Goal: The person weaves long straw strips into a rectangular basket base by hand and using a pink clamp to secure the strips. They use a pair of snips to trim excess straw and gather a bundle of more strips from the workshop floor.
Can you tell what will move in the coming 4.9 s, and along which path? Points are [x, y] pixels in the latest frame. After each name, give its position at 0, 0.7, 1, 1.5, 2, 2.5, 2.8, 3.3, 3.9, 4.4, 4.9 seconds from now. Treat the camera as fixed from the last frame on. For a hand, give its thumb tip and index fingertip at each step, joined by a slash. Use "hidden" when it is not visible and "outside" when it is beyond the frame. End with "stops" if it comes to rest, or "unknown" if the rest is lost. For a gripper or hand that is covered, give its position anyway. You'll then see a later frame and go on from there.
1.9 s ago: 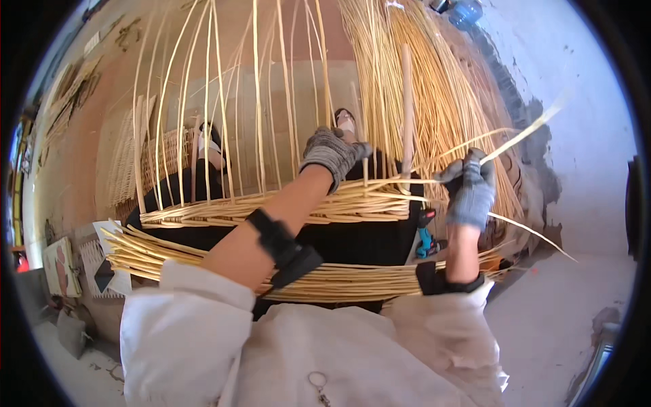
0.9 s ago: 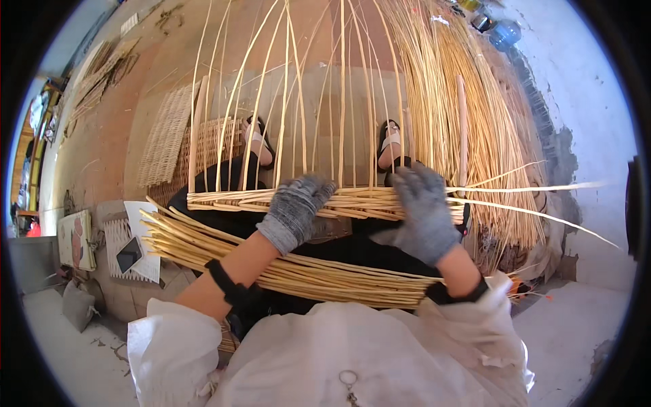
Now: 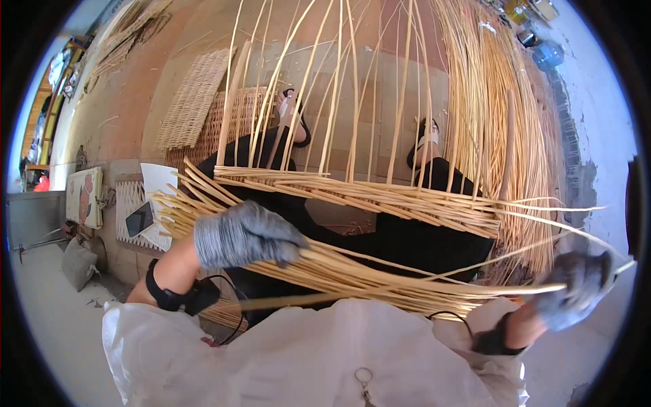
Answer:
woven wicker basket with upright stakes: [356, 198] [352, 197] [362, 200] [360, 197] [356, 198] [367, 205] [361, 201] [367, 197] [355, 189] [364, 196] [357, 192]
long straw strip: [498, 290] [506, 192] [509, 224] [446, 46] [439, 27] [548, 265] [533, 268] [453, 66] [445, 53] [496, 56] [564, 238]
left hand: [299, 260]/[311, 244] [362, 163]/[349, 162] [375, 211]/[355, 208] [375, 215]/[355, 217] [375, 194]/[348, 195] [391, 184]/[354, 173] [422, 212]/[410, 191] [425, 203]/[407, 200] [416, 190]/[401, 182] [427, 192]/[409, 188] [434, 171]/[407, 160]
right hand: [585, 282]/[571, 290] [473, 187]/[465, 193] [467, 211]/[458, 218] [436, 136]/[444, 95] [468, 182]/[475, 164] [486, 212]/[471, 222] [506, 225]/[494, 228] [444, 121]/[457, 76] [440, 80]/[442, 75] [478, 70]/[485, 73] [530, 231]/[502, 248]

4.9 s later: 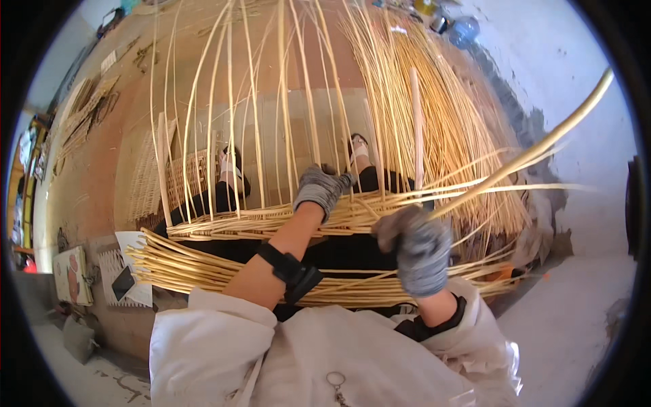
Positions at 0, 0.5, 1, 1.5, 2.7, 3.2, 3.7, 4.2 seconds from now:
woven wicker basket with upright stakes: [290, 218] [302, 224] [300, 220] [300, 219] [308, 220] [305, 221] [307, 221] [342, 225]
long straw strip: [488, 181] [453, 140] [505, 195] [502, 184] [537, 231] [538, 206] [324, 186] [396, 166]
left hand: [354, 179]/[330, 178] [403, 209]/[390, 206] [420, 229]/[404, 171] [411, 231]/[398, 191] [426, 232]/[424, 191] [463, 223]/[455, 200] [378, 191]/[376, 196] [408, 147]/[405, 146]
right hand: [442, 191]/[423, 220] [437, 148]/[441, 123] [441, 176]/[450, 179] [395, 152]/[408, 163] [412, 188]/[415, 173] [413, 182]/[421, 188] [413, 188]/[416, 189] [408, 188]/[409, 184]

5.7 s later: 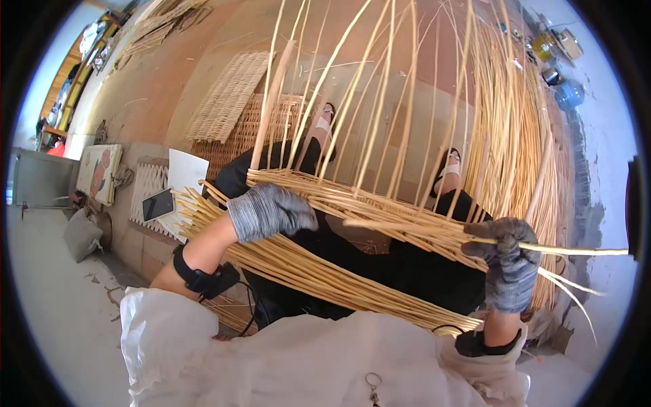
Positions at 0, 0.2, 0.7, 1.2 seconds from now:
long straw strip: [498, 242] [480, 218] [474, 210] [420, 78]
left hand: [320, 227]/[323, 225] [315, 168]/[320, 161] [370, 200]/[361, 188] [375, 203]/[364, 204]
right hand: [481, 239]/[460, 234] [457, 206]/[446, 207] [426, 201]/[418, 201] [400, 120]/[410, 91]

